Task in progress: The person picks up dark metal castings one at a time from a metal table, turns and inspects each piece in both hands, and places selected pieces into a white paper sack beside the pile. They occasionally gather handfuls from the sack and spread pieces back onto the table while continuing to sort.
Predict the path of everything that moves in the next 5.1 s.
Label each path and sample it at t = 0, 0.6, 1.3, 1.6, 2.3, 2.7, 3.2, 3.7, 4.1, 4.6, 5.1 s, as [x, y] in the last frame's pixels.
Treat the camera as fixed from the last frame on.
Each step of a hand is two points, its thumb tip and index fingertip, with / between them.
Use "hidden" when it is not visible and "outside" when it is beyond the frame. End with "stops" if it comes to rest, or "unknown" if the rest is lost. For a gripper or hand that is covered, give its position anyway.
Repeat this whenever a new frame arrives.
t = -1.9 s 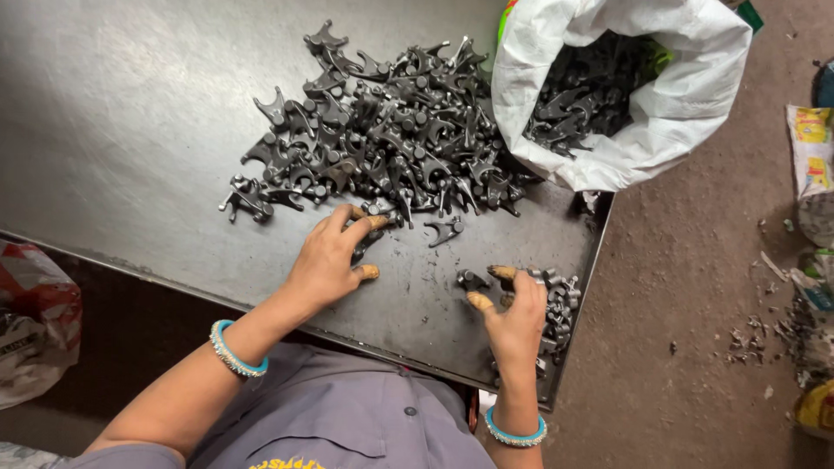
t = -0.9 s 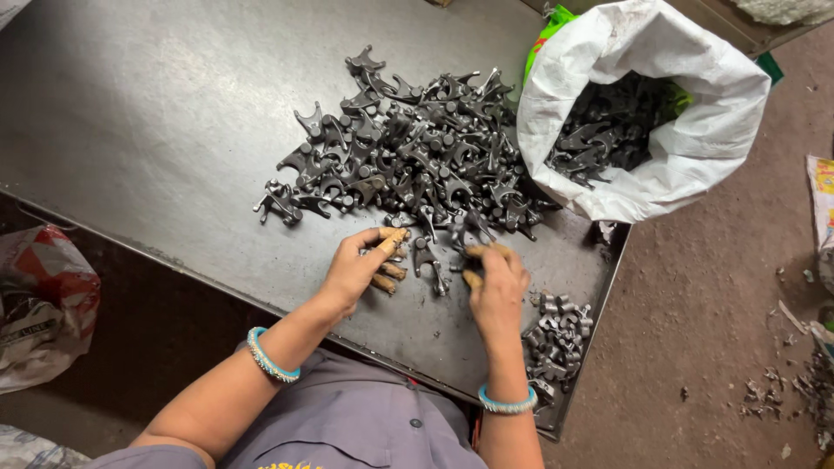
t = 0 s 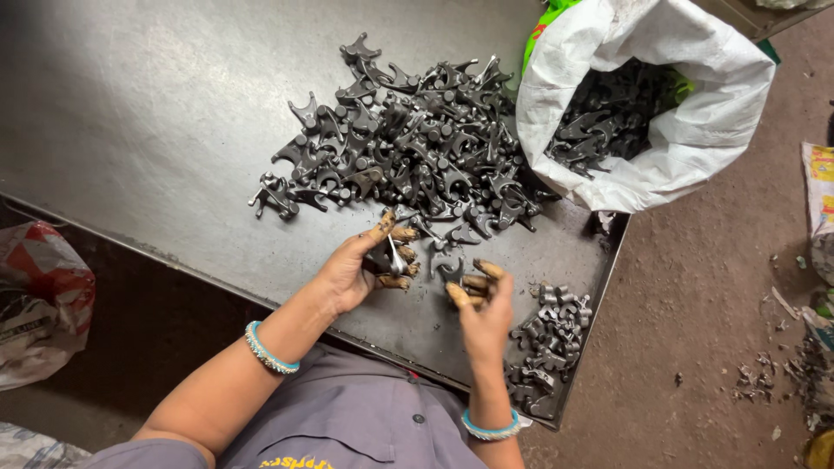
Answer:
dark metal fork casting: [460, 236] [460, 236] [458, 236] [456, 274] hidden hidden hidden hidden hidden hidden hidden
dark metal fork casting: [450, 272] [387, 262] [395, 273] [376, 260] hidden hidden hidden hidden hidden hidden hidden
dark metal fork casting: hidden hidden hidden hidden hidden [468, 222] [474, 296] [485, 291] [353, 237] [367, 253] hidden
left hand: [382, 225]/[404, 232] [379, 226]/[404, 237] [402, 240]/[420, 248] [370, 230]/[389, 234] [621, 118]/[603, 74] [305, 234]/[287, 148] [371, 269]/[375, 218] [450, 269]/[438, 248] [393, 239]/[389, 233] [399, 258]/[385, 248] [404, 260]/[396, 258]
right hand: [452, 287]/[479, 269] [429, 263]/[459, 235] [444, 247]/[468, 224] [450, 283]/[465, 276] [605, 166]/[621, 158] [463, 237]/[472, 207] [459, 301]/[474, 284] [501, 290]/[505, 275] [467, 279]/[476, 251] [467, 289]/[477, 272] [437, 295]/[455, 276]

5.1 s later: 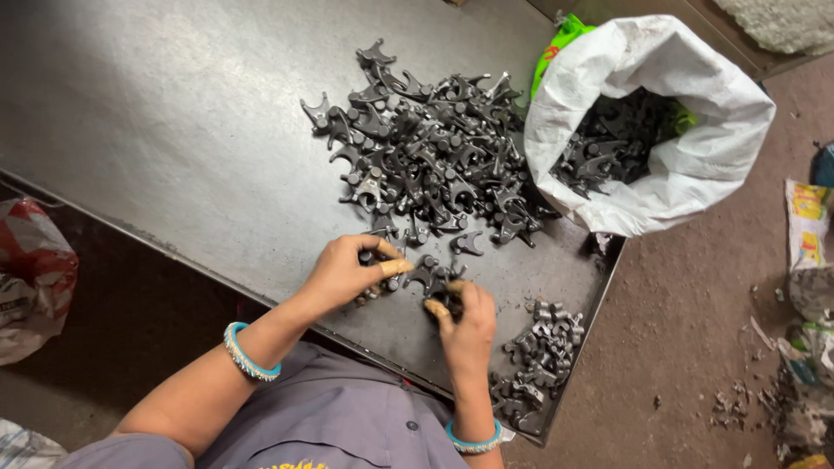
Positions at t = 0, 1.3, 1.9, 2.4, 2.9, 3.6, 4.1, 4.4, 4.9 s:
dark metal fork casting: [465, 244] [465, 244] [465, 244] [465, 244] [471, 244] [475, 286] [407, 286] [401, 281] [637, 112]
dark metal fork casting: hidden [443, 266] [443, 266] [440, 257] [425, 293] [420, 288] hidden hidden hidden
left hand: [404, 268]/[395, 265] [397, 244]/[417, 262] [402, 258]/[422, 270] [372, 234]/[393, 242] [409, 253]/[437, 270] [434, 311]/[446, 278] [397, 262]/[410, 261] [396, 258]/[411, 255] [681, 111]/[635, 63]
right hand: [433, 305]/[452, 287] [453, 312]/[465, 300] [458, 299]/[475, 284] [429, 265]/[449, 248] [459, 268]/[478, 243] [485, 297]/[497, 275] [439, 299]/[456, 277] [486, 297]/[487, 284] [636, 189]/[647, 189]

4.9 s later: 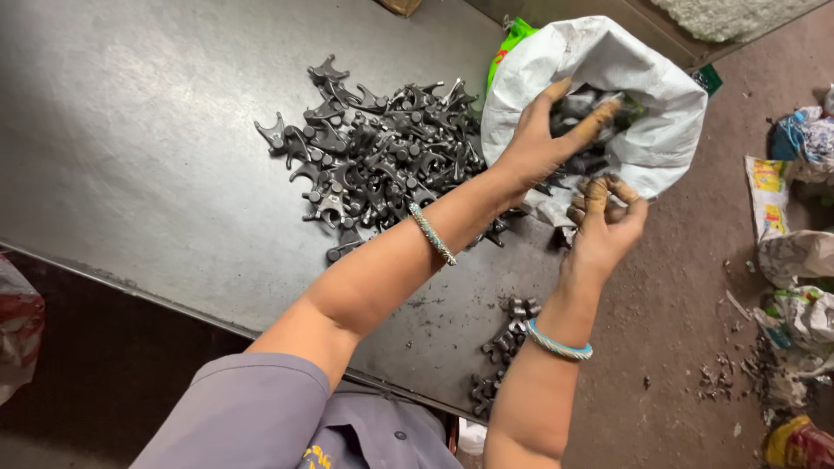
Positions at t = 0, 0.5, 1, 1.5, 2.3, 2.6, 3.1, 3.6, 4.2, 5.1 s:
dark metal fork casting: [476, 236] [471, 241] [455, 319] [417, 294] [379, 297] [334, 261] [366, 284] [341, 290] hidden hidden
dark metal fork casting: hidden hidden hidden hidden hidden [422, 291] [458, 310] [345, 287] [383, 304] [375, 297]
left hand: [622, 108]/[577, 64] [370, 274]/[372, 207] [368, 295]/[371, 224] [415, 290]/[412, 269] [374, 267]/[401, 279] [363, 261]/[361, 240] [401, 284]/[397, 282] [354, 253]/[373, 269] [383, 266]/[411, 277] [383, 257]/[415, 271]
right hand: [594, 183]/[605, 182] [458, 248]/[477, 232] [462, 328]/[466, 309] [448, 326]/[471, 302] [434, 296]/[446, 288] [415, 301]/[429, 294] [481, 316]/[478, 311] [421, 301]/[419, 285] [443, 297]/[450, 282] [451, 310]/[459, 295]

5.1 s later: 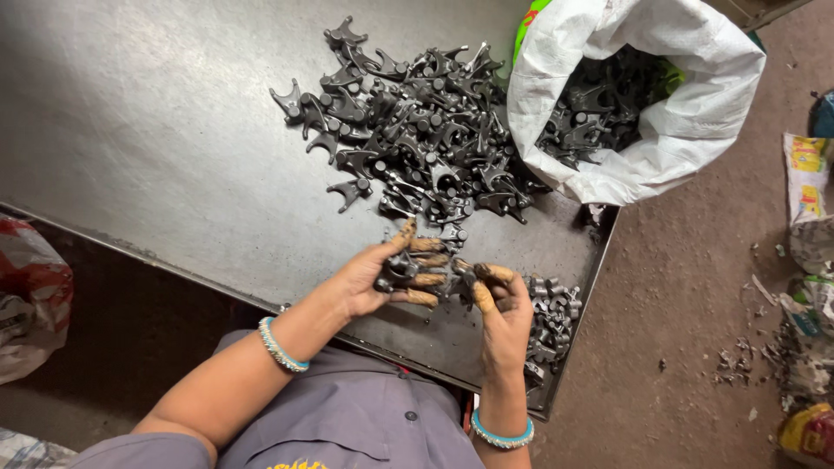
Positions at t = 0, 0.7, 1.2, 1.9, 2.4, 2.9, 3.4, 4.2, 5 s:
dark metal fork casting: [395, 272] [364, 251] [397, 269] [586, 111] hidden hidden hidden hidden hidden
dark metal fork casting: [349, 193] [349, 193] [349, 193] [349, 193] [349, 193] [349, 193] [349, 193] [364, 200] [359, 236]
dark metal fork casting: [460, 284] [425, 280] stops
dark metal fork casting: hidden hidden hidden [447, 264] [442, 231] [318, 227] [389, 267] hidden hidden
left hand: [404, 232]/[436, 247] [365, 213]/[394, 218] [396, 233]/[428, 239] [596, 65]/[609, 84] [422, 201]/[443, 200] [308, 181]/[333, 192] [396, 224]/[410, 233] [364, 219]/[362, 196] [352, 199]/[382, 216]
right hand: [473, 287]/[481, 272] [469, 288]/[500, 263] [472, 266]/[470, 257] [438, 272]/[455, 248] [465, 230]/[466, 224] [438, 253]/[460, 230] [477, 260]/[469, 255] [481, 247]/[483, 238] [455, 260]/[472, 235]

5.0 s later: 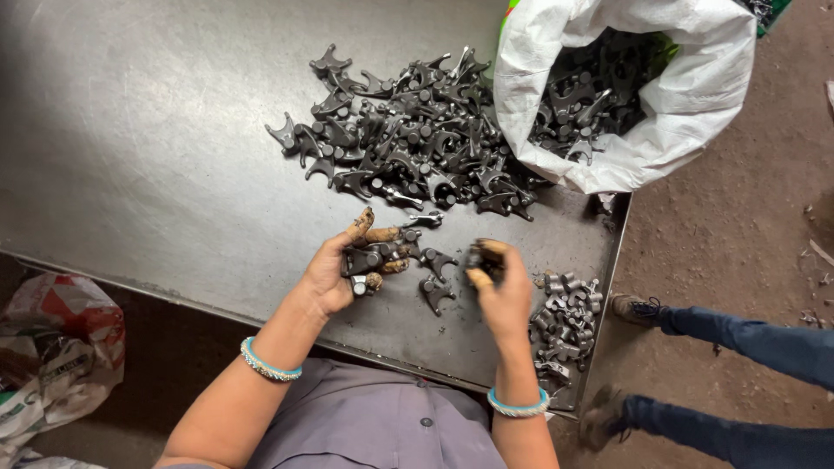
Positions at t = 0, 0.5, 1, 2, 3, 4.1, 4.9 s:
dark metal fork casting: [435, 293] [435, 293] [435, 293] [435, 293] [426, 248] [439, 274] hidden
dark metal fork casting: [437, 262] [431, 260] [466, 263] [395, 257] hidden hidden hidden
dark metal fork casting: [426, 219] [426, 219] [426, 219] [491, 255] hidden hidden hidden
left hand: [362, 220]/[393, 233] [380, 229]/[400, 231] [403, 247]/[418, 251] [391, 216]/[423, 234] [396, 210]/[386, 124] [409, 232]/[434, 238] [427, 272]/[422, 253]
right hand: [471, 268]/[486, 241] [432, 264]/[439, 236] [489, 269]/[491, 246] [511, 260]/[504, 246] [416, 258]/[425, 233] [464, 285]/[475, 264] [488, 325]/[509, 300]

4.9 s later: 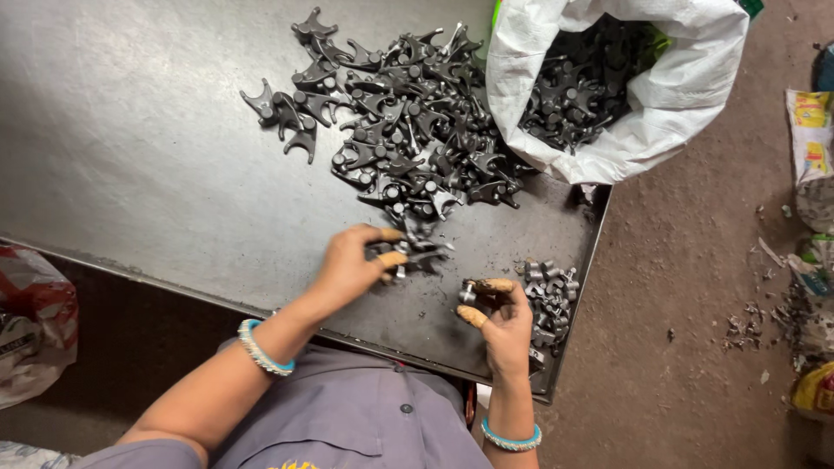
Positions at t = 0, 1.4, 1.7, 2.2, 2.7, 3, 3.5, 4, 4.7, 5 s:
dark metal fork casting: hidden [465, 293] [413, 275] [410, 263] hidden hidden hidden hidden hidden hidden
dark metal fork casting: hidden [456, 250] [463, 250] [508, 246] [419, 269] [402, 266] [415, 280] [471, 204] hidden hidden
left hand: [404, 257]/[400, 238] [406, 235]/[421, 248] [416, 243]/[431, 262] [411, 244]/[431, 235] [419, 229]/[437, 240] [398, 228]/[414, 233] [414, 243]/[437, 254] [469, 162]/[487, 165] [435, 210]/[441, 205] [381, 219]/[396, 218]
right hand: [462, 312]/[485, 288] [473, 300]/[481, 280] [472, 265]/[481, 252] [488, 249]/[519, 236] [459, 241]/[468, 214] [465, 263]/[479, 256] [465, 251]/[461, 247] [459, 237]/[464, 227] [472, 244]/[476, 239] [442, 262]/[441, 242]

